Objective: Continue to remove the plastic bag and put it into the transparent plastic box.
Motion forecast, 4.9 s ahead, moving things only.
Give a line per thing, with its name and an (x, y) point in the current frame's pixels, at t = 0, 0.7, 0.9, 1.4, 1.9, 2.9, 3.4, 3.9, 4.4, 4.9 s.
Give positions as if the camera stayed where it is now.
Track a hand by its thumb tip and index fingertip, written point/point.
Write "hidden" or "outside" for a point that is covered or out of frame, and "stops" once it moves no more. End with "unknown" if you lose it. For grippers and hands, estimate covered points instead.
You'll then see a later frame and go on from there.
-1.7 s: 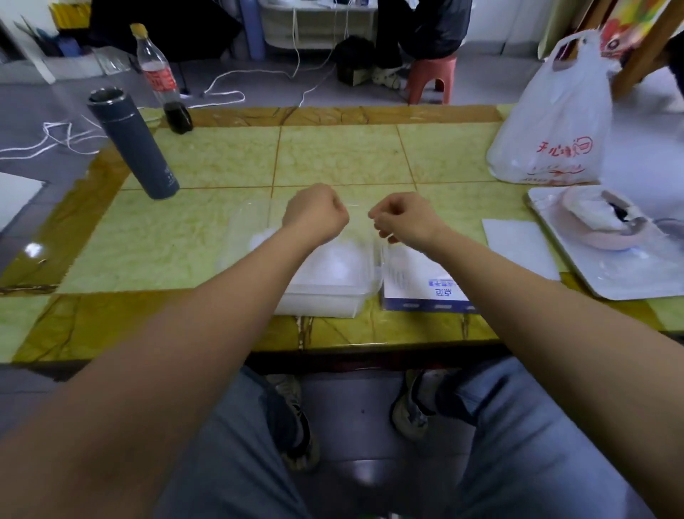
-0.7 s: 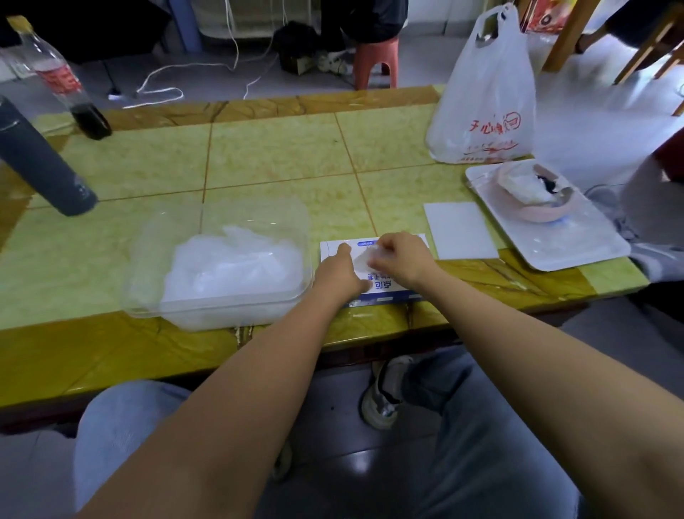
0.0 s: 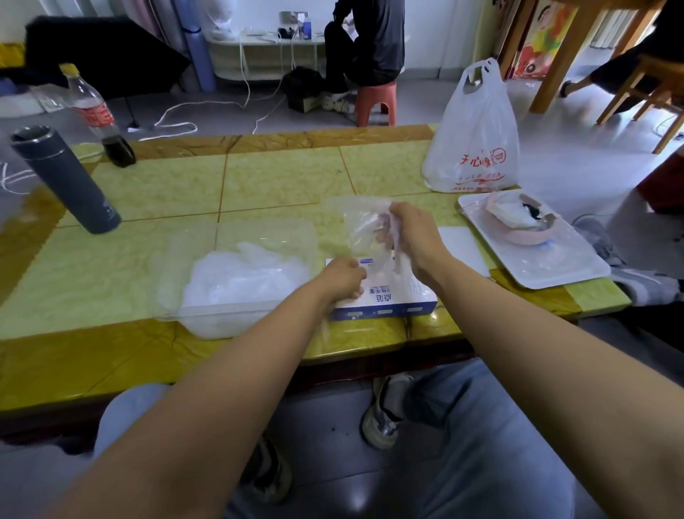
thin clear plastic bag: (374, 238) (250, 257) (236, 258) (229, 270) (250, 269) (258, 287) hidden hidden hidden hidden
left hand: (361, 271)/(363, 270) (258, 226)/(246, 231) (223, 206)/(234, 227) (204, 243)/(215, 248) (236, 276)/(227, 261) (234, 314)/(241, 277) (267, 218)/(269, 227) (364, 289)/(343, 262) (367, 297)/(348, 258) (366, 300)/(350, 259)
right hand: (392, 210)/(380, 228) (246, 227)/(265, 233) (252, 226)/(257, 235) (255, 224)/(271, 224) (278, 261)/(278, 238) (272, 291)/(284, 288) (307, 218)/(297, 224) (384, 276)/(384, 271) (377, 278)/(379, 275) (377, 244)/(379, 251)

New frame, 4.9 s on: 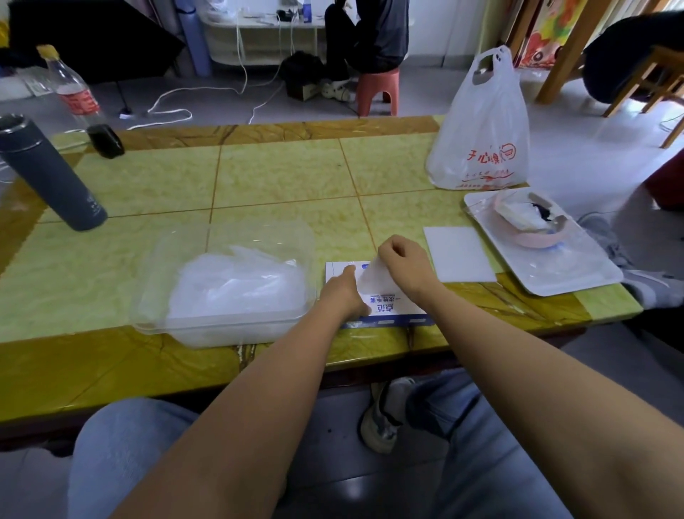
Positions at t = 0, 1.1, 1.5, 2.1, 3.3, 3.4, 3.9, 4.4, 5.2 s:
thin clear plastic bag: (375, 276) (284, 224) (233, 262) (230, 260) (241, 287) (243, 285) (253, 291) hidden hidden
left hand: (366, 307)/(349, 263) (276, 231)/(273, 234) (201, 243)/(201, 246) (198, 224)/(201, 228) (235, 304)/(228, 264) (234, 294)/(229, 264) (231, 318)/(229, 281) (234, 304)/(229, 285) (368, 301)/(352, 265)
right hand: (379, 249)/(381, 257) (297, 203)/(271, 218) (246, 236)/(259, 224) (276, 214)/(270, 223) (241, 271)/(246, 277) (255, 298)/(262, 300) (279, 291)/(289, 285) (265, 279)/(273, 274) (393, 277)/(390, 280)

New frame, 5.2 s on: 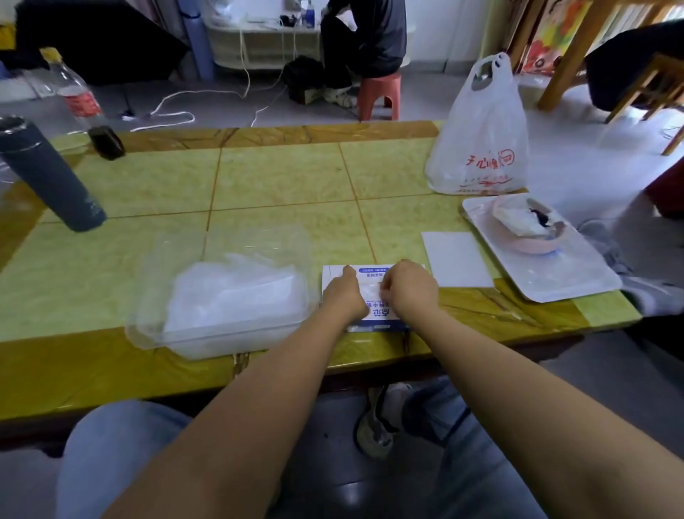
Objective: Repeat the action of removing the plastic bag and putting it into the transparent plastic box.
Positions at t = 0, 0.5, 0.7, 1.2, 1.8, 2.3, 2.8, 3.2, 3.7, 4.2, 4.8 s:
thin clear plastic bag: hidden (377, 275) (383, 265) (405, 240) (269, 253) (248, 307) (226, 288) (246, 290) (242, 293) (249, 300) hidden
left hand: (364, 305)/(349, 269) (363, 307)/(347, 266) (371, 309)/(349, 272) (393, 234)/(335, 208) (270, 235)/(274, 246) (230, 310)/(246, 287) (179, 256)/(157, 226) (228, 308)/(219, 289) (238, 305)/(225, 306) (229, 328)/(210, 293) (349, 258)/(349, 255)
right hand: (390, 281)/(387, 284) (383, 276)/(392, 281) (391, 239)/(394, 250) (408, 213)/(408, 219) (284, 221)/(276, 227) (238, 235)/(258, 216) (263, 238)/(264, 246) (255, 245)/(265, 237) (256, 301)/(259, 300) (268, 312)/(276, 281) (366, 251)/(362, 256)

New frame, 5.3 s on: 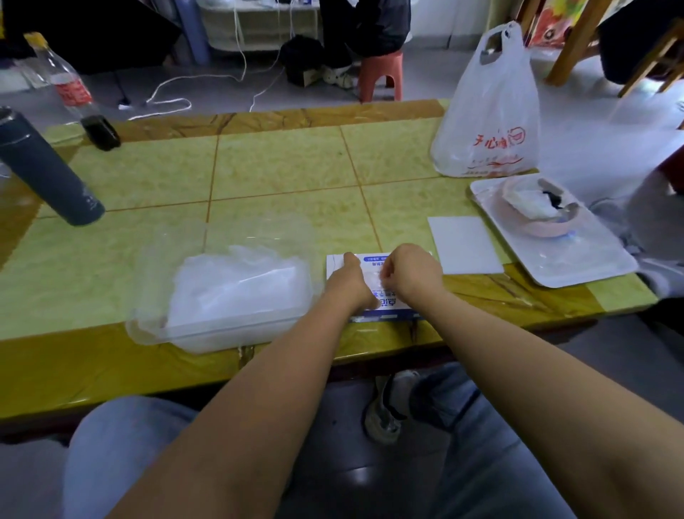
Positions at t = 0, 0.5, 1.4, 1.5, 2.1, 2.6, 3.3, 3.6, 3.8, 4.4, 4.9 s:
thin clear plastic bag: hidden (379, 276) (407, 259) (398, 260) (294, 270) (241, 284) (245, 288) (247, 288) (248, 292) hidden hidden
left hand: (375, 303)/(352, 261) (378, 301)/(355, 263) (373, 291)/(352, 273) (367, 278)/(370, 286) (267, 254)/(277, 259) (198, 252)/(214, 260) (220, 251)/(229, 237) (235, 314)/(226, 288) (228, 318)/(214, 271) (232, 261)/(231, 264) (372, 287)/(355, 256)
right hand: (393, 272)/(387, 274) (385, 262)/(389, 266) (412, 221)/(412, 231) (408, 222)/(403, 229) (308, 204)/(302, 239) (276, 199)/(277, 201) (253, 298)/(261, 286) (256, 295)/(261, 271) (261, 295)/(271, 274) (263, 243)/(248, 245) (395, 274)/(388, 269)

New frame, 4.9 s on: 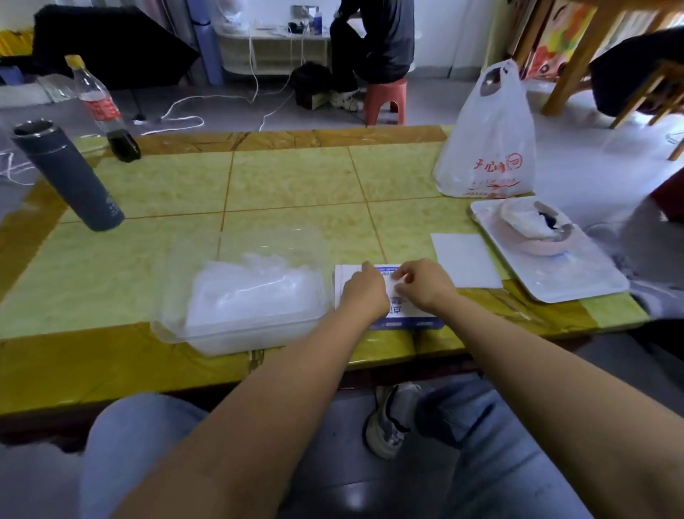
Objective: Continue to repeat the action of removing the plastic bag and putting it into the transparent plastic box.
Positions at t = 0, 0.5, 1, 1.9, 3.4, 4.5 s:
thin clear plastic bag: hidden hidden (386, 275) (342, 240) (268, 286) (259, 292)
left hand: (377, 296)/(362, 267) (380, 304)/(348, 268) (380, 308)/(353, 278) (353, 255)/(354, 257) (238, 263)/(247, 269) (240, 304)/(230, 299)
right hand: (399, 285)/(393, 280) (389, 274)/(390, 285) (402, 252)/(400, 263) (362, 243)/(364, 237) (272, 247)/(262, 246) (279, 277)/(279, 264)

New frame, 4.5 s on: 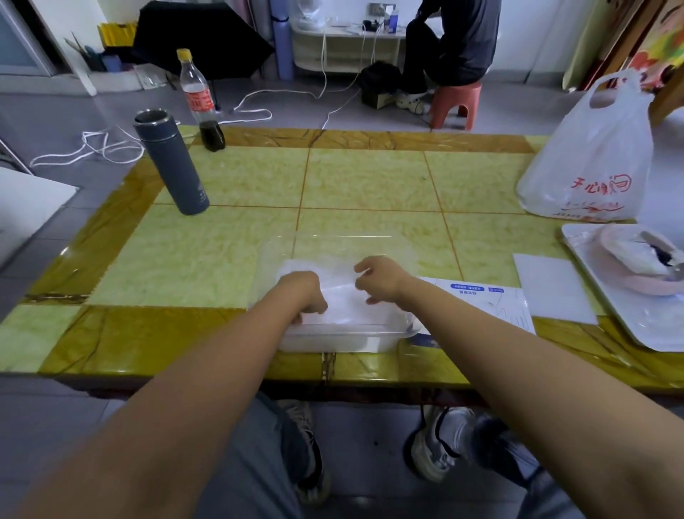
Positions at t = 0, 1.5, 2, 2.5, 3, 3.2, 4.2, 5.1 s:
thin clear plastic bag: hidden (472, 303) (485, 301) (511, 283) (397, 268) (344, 267) (350, 283) (345, 293)
left hand: (319, 303)/(309, 297) (451, 324)/(422, 284) (454, 330)/(436, 309) (475, 259)/(489, 299) (376, 249)/(377, 252) (307, 238)/(308, 235) (343, 293)/(323, 262) (332, 310)/(322, 286)
right hand: (361, 282)/(358, 268) (473, 298)/(477, 306) (501, 285)/(494, 293) (535, 262)/(520, 256) (429, 268)/(429, 263) (393, 270)/(388, 269) (380, 260)/(380, 261) (360, 312)/(360, 295)

